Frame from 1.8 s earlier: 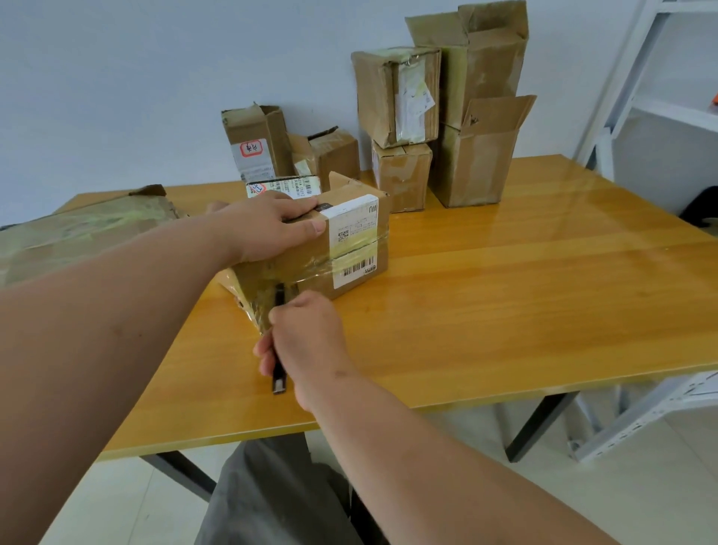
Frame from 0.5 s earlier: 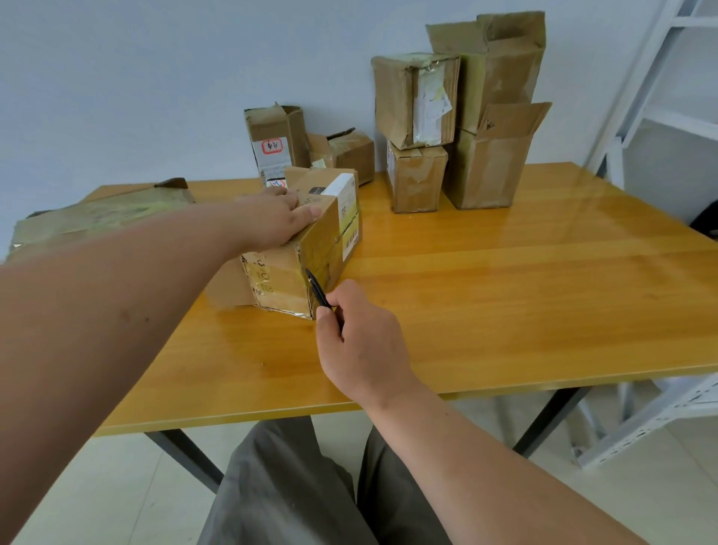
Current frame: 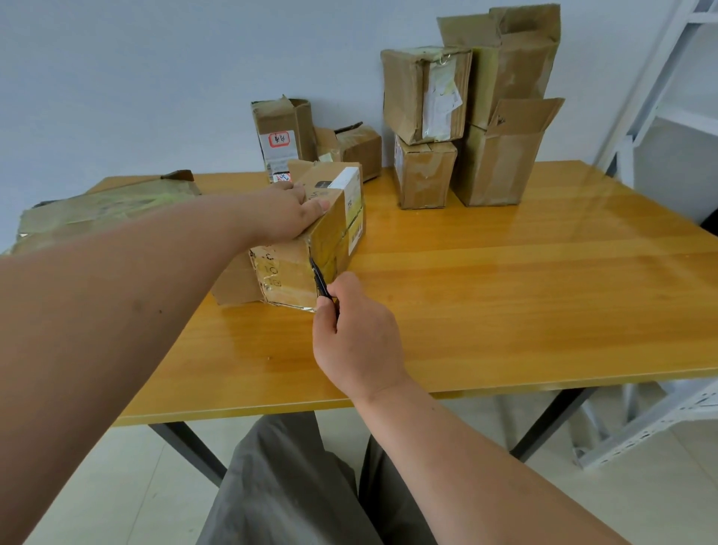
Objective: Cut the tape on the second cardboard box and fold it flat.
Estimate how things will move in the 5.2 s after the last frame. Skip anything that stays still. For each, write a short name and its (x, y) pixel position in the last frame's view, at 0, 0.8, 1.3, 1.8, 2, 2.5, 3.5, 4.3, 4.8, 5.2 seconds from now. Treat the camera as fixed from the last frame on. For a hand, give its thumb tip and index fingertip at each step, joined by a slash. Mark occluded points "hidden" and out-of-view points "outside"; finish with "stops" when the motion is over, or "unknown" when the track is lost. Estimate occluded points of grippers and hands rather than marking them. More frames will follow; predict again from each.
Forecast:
vivo cardboard box: (303, 239) (302, 239) (301, 241) (302, 240) (302, 240) (302, 239) (299, 239) (305, 241) (306, 240) (323, 235)
black utility knife: (335, 306) (332, 315) (327, 304) (329, 318) (337, 319) (329, 304) (349, 317) (354, 291) (365, 318) (446, 278)
left hand: (329, 201)/(307, 190) (327, 200)/(309, 190) (326, 198)/(308, 189) (326, 198)/(308, 189) (325, 197)/(307, 190) (324, 197)/(307, 189) (354, 213)/(309, 194) (337, 224)/(315, 185) (336, 224)/(316, 190) (312, 232)/(327, 194)
right hand: (318, 297)/(322, 301) (324, 308)/(328, 320) (322, 295)/(324, 303) (330, 308)/(329, 313) (333, 310)/(336, 320) (325, 293)/(327, 302) (350, 311)/(352, 323) (342, 285)/(340, 286) (347, 311)/(345, 314) (430, 274)/(433, 273)

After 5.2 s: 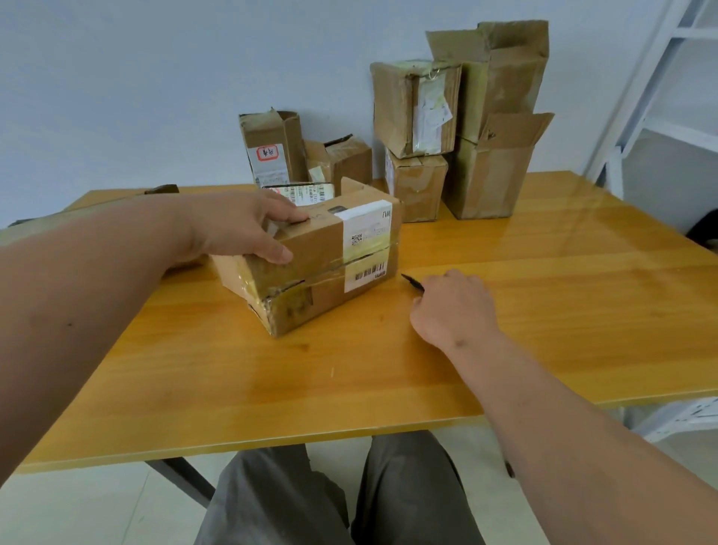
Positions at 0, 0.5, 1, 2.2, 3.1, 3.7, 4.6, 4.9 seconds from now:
vivo cardboard box: (311, 256) (316, 244) (321, 242) (324, 232) (316, 214) (330, 221) (327, 209) (307, 217)
left hand: (299, 255)/(315, 214) (296, 224)/(307, 208) (305, 211)/(316, 208) (314, 163)/(285, 193) (267, 218)/(224, 167) (240, 209)/(268, 193) (214, 148)/(192, 105) (300, 197)/(286, 202)
right hand: (422, 293)/(425, 292) (358, 227)/(392, 210) (371, 248)/(403, 219) (354, 218)/(402, 195) (402, 222)/(402, 215) (418, 232)/(416, 222) (402, 213)/(410, 195) (388, 224)/(394, 205)

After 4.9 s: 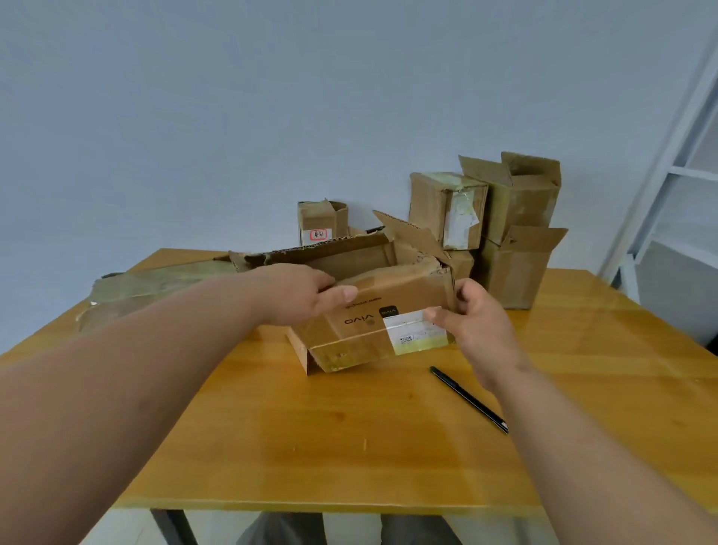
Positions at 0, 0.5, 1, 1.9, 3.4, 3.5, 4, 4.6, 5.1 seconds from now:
vivo cardboard box: (359, 301) (382, 303) (372, 301) (333, 388) (333, 405) (314, 381) (306, 389) (317, 412) (291, 404)
left hand: (362, 290)/(341, 286) (346, 263)/(345, 239) (296, 313)/(248, 288) (338, 409)/(323, 358) (267, 406)/(265, 405) (269, 349)/(257, 354) (254, 296)/(240, 308) (286, 385)/(240, 350) (207, 329)/(236, 287)
right hand: (425, 313)/(431, 298) (443, 319)/(440, 308) (448, 335)/(440, 317) (392, 385)/(386, 336) (378, 424)/(375, 378) (388, 371)/(386, 354) (358, 319)/(363, 279) (344, 390)/(345, 360) (342, 362)/(372, 293)

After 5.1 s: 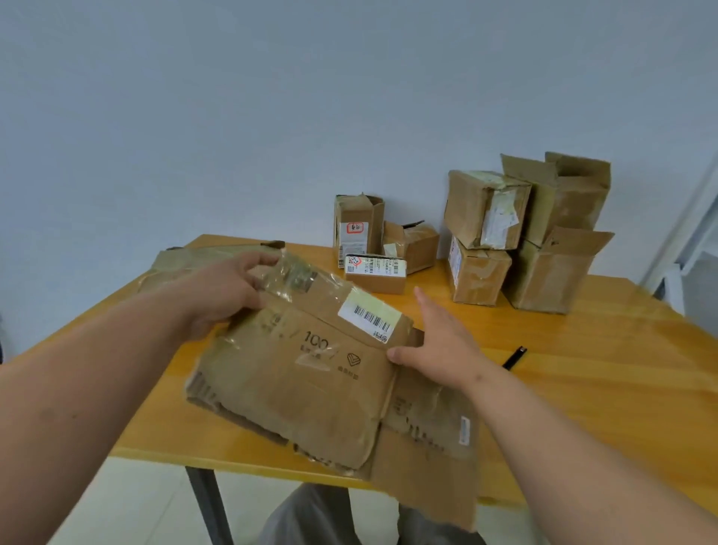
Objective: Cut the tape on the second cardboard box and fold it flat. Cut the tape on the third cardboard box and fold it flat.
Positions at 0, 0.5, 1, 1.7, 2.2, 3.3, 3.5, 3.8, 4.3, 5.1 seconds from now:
vivo cardboard box: (342, 382) (277, 291) (219, 274) (261, 285) (266, 266) (256, 260) stops
small cardboard box with red-printed tape: (375, 273) (375, 273) (375, 273) (375, 273) (378, 271) (393, 307) (395, 333) (396, 333) (388, 343) (385, 328)
left hand: (260, 309)/(287, 272) (211, 193)/(193, 160) (193, 254)/(174, 231) (255, 277)/(241, 260) (274, 260)/(286, 255) (371, 289)/(401, 272) (385, 333)/(410, 319) (389, 336)/(398, 326) (390, 338)/(383, 326) (355, 307)/(369, 298)
right hand: (382, 350)/(412, 286) (335, 283)/(331, 273) (265, 269)/(280, 254) (267, 285)/(286, 275) (329, 266)/(324, 260) (423, 295)/(419, 296) (429, 323)/(426, 325) (431, 326)/(430, 336) (397, 330)/(420, 324) (444, 311)/(426, 306)

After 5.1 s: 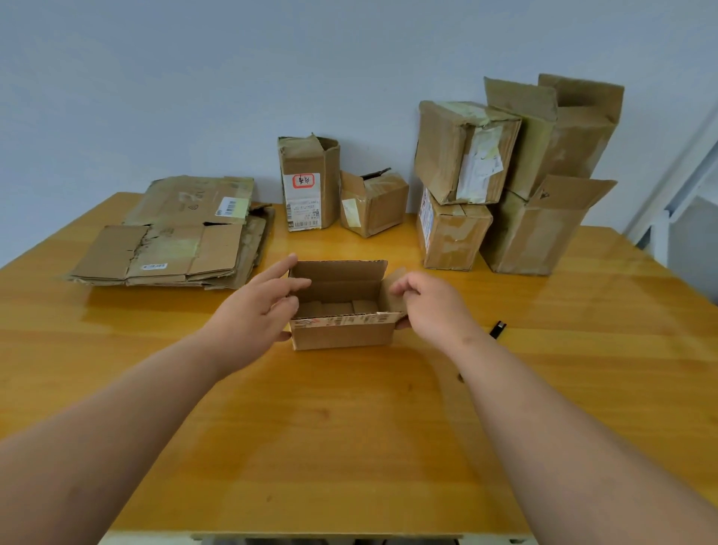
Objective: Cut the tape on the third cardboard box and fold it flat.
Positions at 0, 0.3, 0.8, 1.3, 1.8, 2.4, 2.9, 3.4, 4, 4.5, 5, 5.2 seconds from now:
black utility knife: (484, 349) (484, 349) (484, 349) (484, 349) (470, 357) (443, 337) (428, 333) (424, 329) (423, 355) (431, 336) (434, 360) (429, 361)
small cardboard box with red-printed tape: (342, 308) (340, 307) (349, 301) (341, 317) (341, 319) (340, 317) (342, 315) (340, 315) (336, 315) (344, 316) (354, 323) (353, 322)
left hand: (295, 294)/(315, 279) (285, 338)/(311, 288) (302, 263)/(304, 283) (337, 318)/(342, 291) (354, 310)/(348, 284) (357, 300)/(364, 271) (359, 297)/(367, 269) (358, 294)/(366, 269) (354, 293)/(363, 269) (372, 283)/(367, 264) (388, 299)/(371, 270) (387, 297)/(370, 269)
right hand: (411, 290)/(388, 283) (412, 321)/(391, 286) (408, 269)/(403, 263) (442, 318)/(421, 302) (475, 348)/(465, 354) (437, 328)/(432, 347) (423, 322)/(421, 343) (417, 320)/(415, 339) (420, 346)/(417, 366) (431, 322)/(416, 334) (429, 337)/(414, 343) (424, 338)/(409, 344)

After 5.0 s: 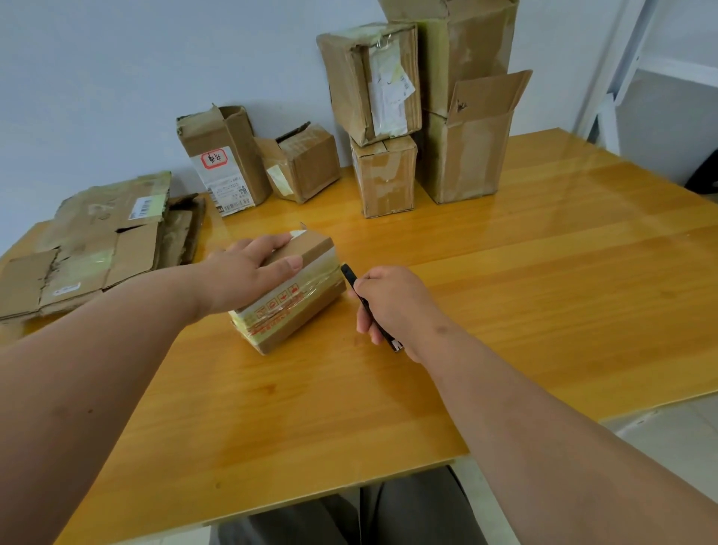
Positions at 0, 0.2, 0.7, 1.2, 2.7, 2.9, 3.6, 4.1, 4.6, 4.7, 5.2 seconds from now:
black utility knife: (371, 308) (365, 310) (338, 321) (302, 367) (369, 358) (368, 359) (380, 370) (377, 383) (377, 369) (381, 372) (386, 376)
small cardboard box with red-printed tape: (286, 292) (285, 292) (287, 291) (288, 290) (308, 290) stops
left hand: (303, 258)/(293, 234) (303, 257)/(292, 233) (305, 255)/(292, 233) (306, 255)/(291, 234) (335, 266)/(304, 256) (335, 267)/(306, 258) (342, 272)/(311, 261) (338, 273)/(306, 262) (339, 275)/(308, 261) (342, 273)/(309, 258) (345, 270)/(305, 263)
right hand: (362, 286)/(350, 297) (356, 289)/(343, 298) (332, 296)/(317, 306) (294, 336)/(284, 342) (359, 340)/(370, 364) (360, 343)/(369, 363) (373, 346)/(379, 374) (369, 361)/(379, 395) (368, 348)/(378, 373) (371, 350)/(380, 376) (376, 353)/(383, 378)

